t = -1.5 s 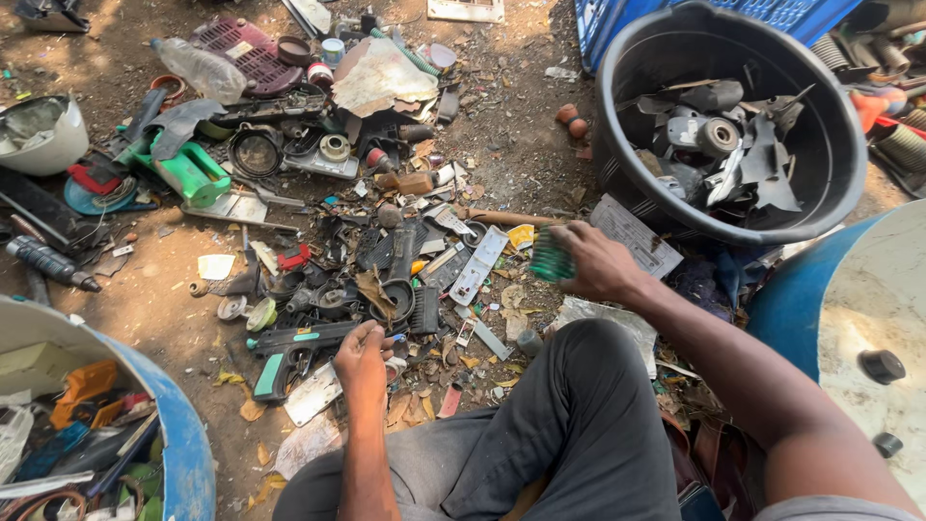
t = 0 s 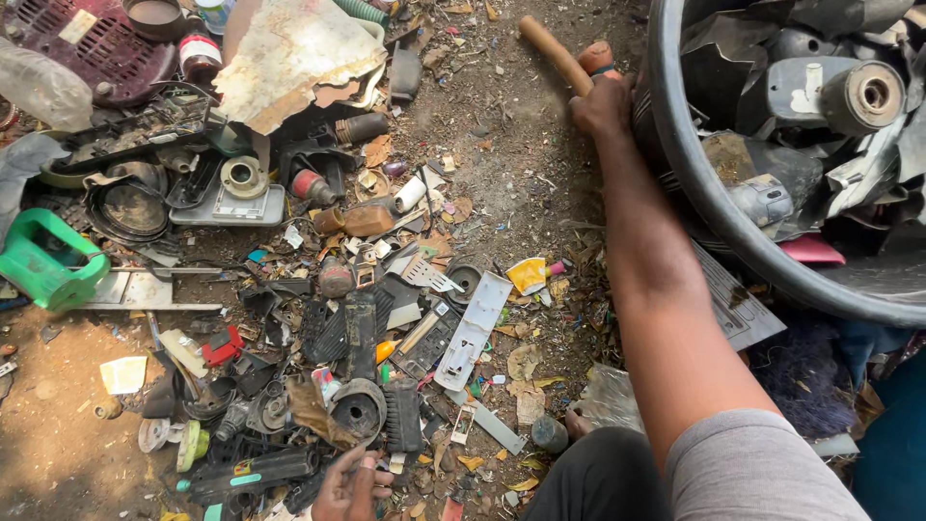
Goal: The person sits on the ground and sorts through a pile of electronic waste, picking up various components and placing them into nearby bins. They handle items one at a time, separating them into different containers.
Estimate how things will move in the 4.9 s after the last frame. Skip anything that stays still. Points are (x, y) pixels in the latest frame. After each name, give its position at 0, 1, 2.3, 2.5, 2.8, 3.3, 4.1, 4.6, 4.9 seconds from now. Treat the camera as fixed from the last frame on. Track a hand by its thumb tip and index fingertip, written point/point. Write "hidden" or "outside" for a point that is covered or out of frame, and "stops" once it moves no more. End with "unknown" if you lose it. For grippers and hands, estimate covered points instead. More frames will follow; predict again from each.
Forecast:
round dark wheel disc: (356, 411) (356, 411) (348, 407) (380, 453) (380, 473) (407, 441) outside hidden hidden
left hand: (360, 461)/(354, 456) (388, 430)/(377, 418) (274, 483)/(278, 461) (331, 481)/(343, 453) (368, 480)/(361, 446) (276, 485)/(278, 470) outside/(221, 520) outside/(243, 504) (274, 511)/(266, 490)
right hand: (576, 102)/(588, 84) (833, 198)/(872, 158) (364, 407)/(370, 401) (400, 418)/(371, 432) (390, 486)/(391, 443) (429, 431)/(407, 437) outside (507, 482)/(495, 433) (470, 497)/(485, 464)

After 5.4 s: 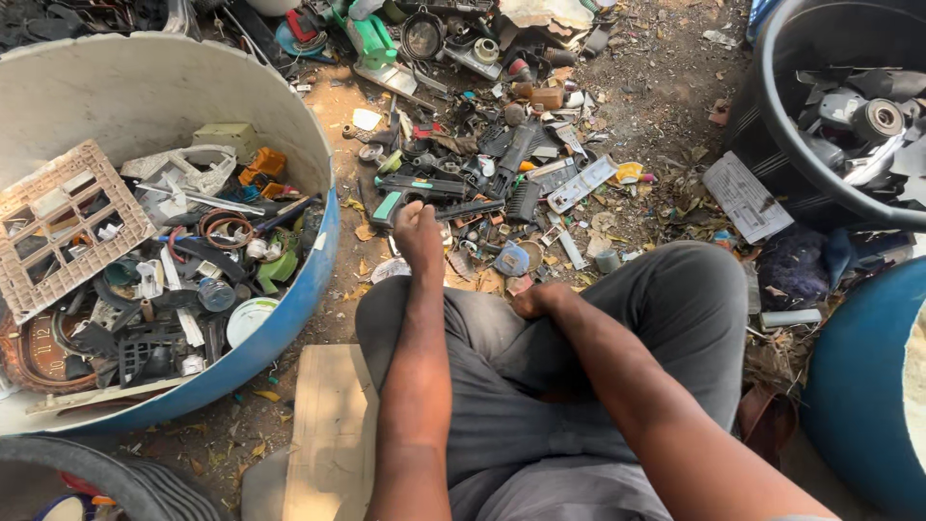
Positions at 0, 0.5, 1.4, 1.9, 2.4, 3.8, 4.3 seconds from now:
black and teal toy gun: (417, 188) (417, 188) (417, 188) (407, 194) (414, 192) (178, 279) (178, 279)
black ribbed plastic piece: (522, 200) (522, 200) (527, 190) (544, 201) (542, 210) (883, 238) (526, 221)
thin black plastic bar: (470, 208) (470, 208) (467, 171) (450, 175) (335, 140) hidden hidden
left hand: (427, 204)/(421, 198) (433, 229)/(427, 224) (466, 199)/(466, 201) (447, 198)/(446, 192) (350, 177)/(360, 165) (423, 197)/(422, 195) (499, 219)/(494, 203)
right hand: (511, 314)/(521, 306) (489, 336)/(492, 322) (525, 186)/(518, 184) (545, 202)/(537, 198) (543, 207)/(535, 201) (924, 253)/(912, 215) (532, 241)/(528, 215)

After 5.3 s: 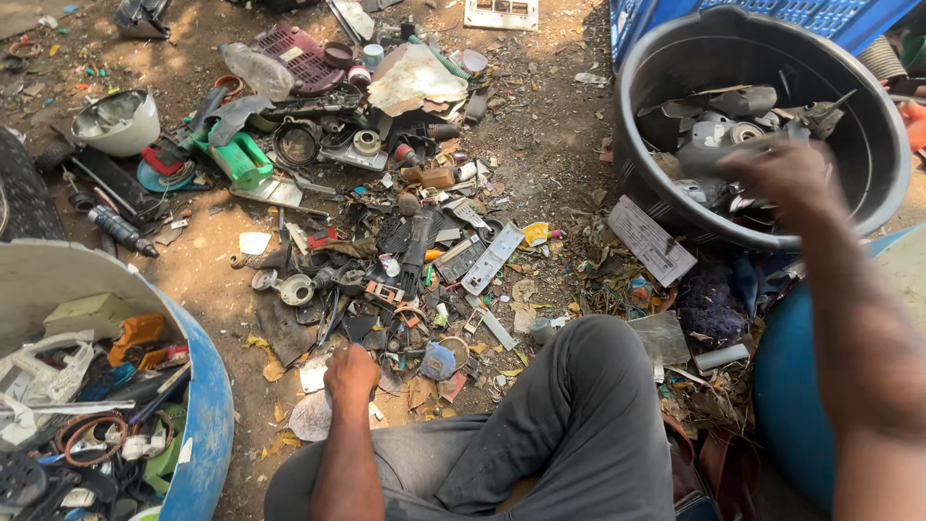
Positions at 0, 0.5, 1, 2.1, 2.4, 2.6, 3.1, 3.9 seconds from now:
cream rectangular plastic cover: (315, 373) (379, 321) (422, 302) (411, 341) stops
gray blocky plastic part: hidden hidden hidden (470, 284) (413, 326) (330, 329) outside outside
left hand: (370, 368)/(360, 362) (373, 344)/(365, 331) (348, 297)/(349, 289) (415, 340)/(428, 347) (420, 340)/(410, 321) (340, 351)/(304, 343) (334, 340)/(326, 332) (376, 322)/(374, 317)
right hand: (724, 170)/(737, 162) (455, 325)/(446, 282) (439, 317)/(445, 308) (448, 307)/(463, 282) (427, 347)/(411, 295) (442, 299)/(439, 264) (445, 270)/(438, 267) (422, 260)/(431, 268)

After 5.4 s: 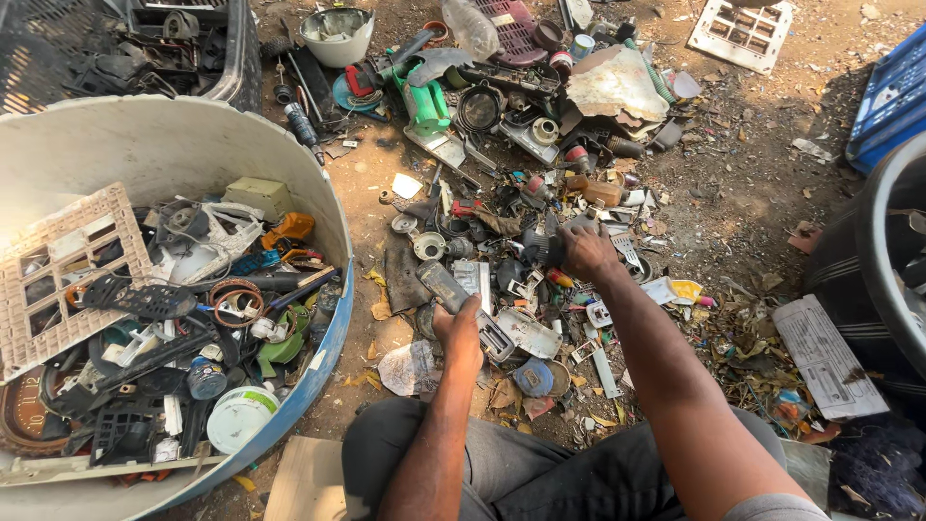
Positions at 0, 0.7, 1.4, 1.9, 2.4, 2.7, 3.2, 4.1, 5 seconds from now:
long white plastic plate: (655, 292) (655, 292) (655, 292) (655, 292) (655, 292) (586, 300) (470, 312) (315, 338) (315, 338)
cream rectangular plastic cover: (528, 333) (528, 333) (528, 333) (517, 328) (493, 306) (485, 307) (445, 307) (128, 333) (128, 333)
long dark gray plastic casing: (460, 305) (215, 344) stops
curved black plastic sheet: (557, 243) (533, 315) (235, 26) (165, 70) stops
round pale blue plastic part: (532, 378) (532, 378) (532, 378) (532, 378) (532, 378) (532, 378) (532, 378) (531, 376) (470, 302)
left hand: (475, 294)/(462, 290) (515, 318)/(523, 311) (260, 86)/(281, 106) (478, 319)/(468, 313) (500, 306)/(498, 304) (491, 300)/(492, 296) (462, 289)/(468, 280) (464, 300)/(458, 294) (477, 301)/(459, 280)
right hand: (561, 263)/(560, 230) (560, 334)/(550, 327) (550, 314)/(553, 286) (541, 329)/(542, 315) (549, 324)/(546, 325) (601, 296)/(591, 289) (551, 320)/(547, 290) (541, 382)/(541, 348) (523, 363)/(540, 372)

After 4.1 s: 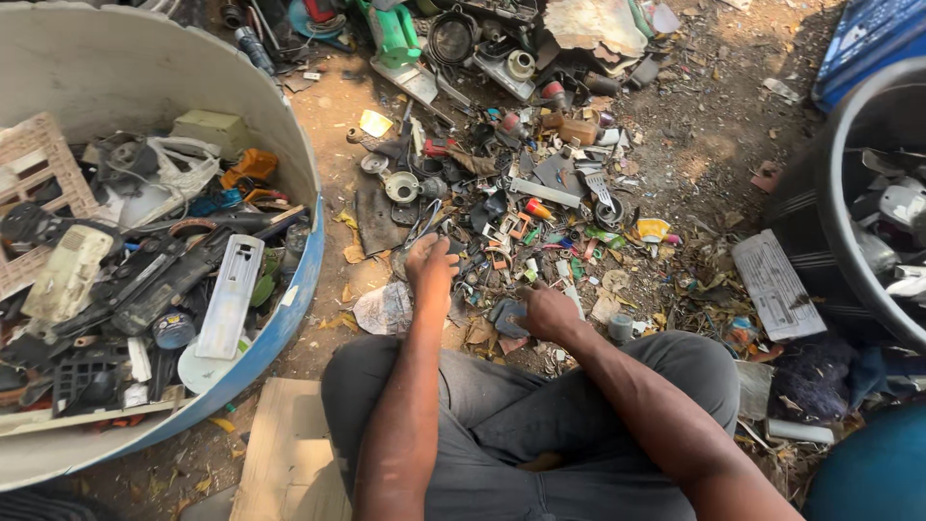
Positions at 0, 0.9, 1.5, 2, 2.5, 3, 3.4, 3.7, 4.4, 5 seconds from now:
round pale blue plastic part: (509, 317) (451, 242) (400, 240) (415, 241) (470, 257) (466, 249) (464, 246) (263, 216) (257, 299) (257, 299)
small black plastic piece: hidden hidden (453, 250) (477, 259) (547, 203) (534, 195) (482, 210) (220, 222) hidden hidden
left hand: (444, 239)/(438, 235) (458, 240)/(439, 218) (402, 236)/(385, 221) (417, 231)/(402, 219) (473, 252)/(458, 227) (468, 240)/(462, 226) (440, 212)/(458, 214) (239, 283)/(281, 204) (402, 225)/(398, 220) (443, 233)/(440, 232)
right hand: (519, 322)/(520, 290) (502, 305)/(518, 313) (466, 260)/(474, 258) (484, 277)/(493, 264) (541, 217)/(547, 217) (528, 209)/(528, 202) (481, 231)/(485, 214) (333, 199)/(307, 150) (455, 148)/(455, 131) (486, 237)/(491, 229)

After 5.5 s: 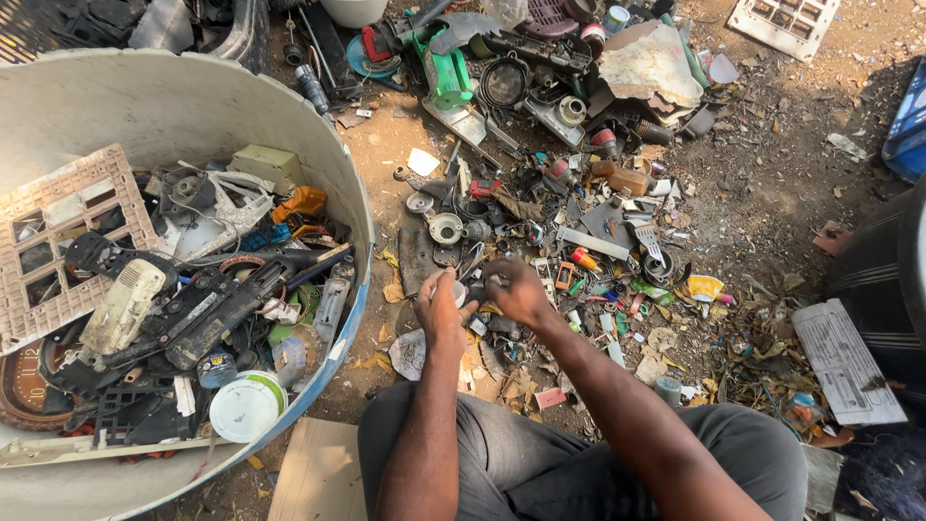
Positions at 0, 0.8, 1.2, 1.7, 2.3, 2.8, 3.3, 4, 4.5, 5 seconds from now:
small translucent plastic cup: (456, 292) (455, 297) (473, 293) (460, 285) (466, 290) (452, 288) (484, 299) (194, 257) (212, 234) (212, 234)
dark eyeglass frames: hidden hidden hidden hidden (471, 251) (470, 251) (503, 265) (259, 237) (23, 210) hidden
flat dusty brown-black sheet: (417, 253) (417, 253) (417, 253) (417, 253) (417, 253) (417, 253) (417, 253) (417, 253) (419, 233) (128, 19)
left hand: (447, 273)/(448, 272) (436, 267)/(442, 266) (447, 262)/(469, 268) (449, 263)/(455, 263) (452, 262)/(468, 268) (429, 262)/(449, 264) (481, 278)/(492, 275) (424, 246)/(397, 222) (420, 255)/(410, 250) (257, 185)/(258, 159)
right hand: (483, 286)/(486, 275) (516, 271)/(517, 259) (502, 249)/(503, 246) (529, 251)/(535, 249) (497, 257)/(504, 262) (476, 247)/(469, 242) (524, 280)/(518, 284) (568, 305)/(563, 295) (545, 304)/(541, 292) (578, 288)/(575, 279)

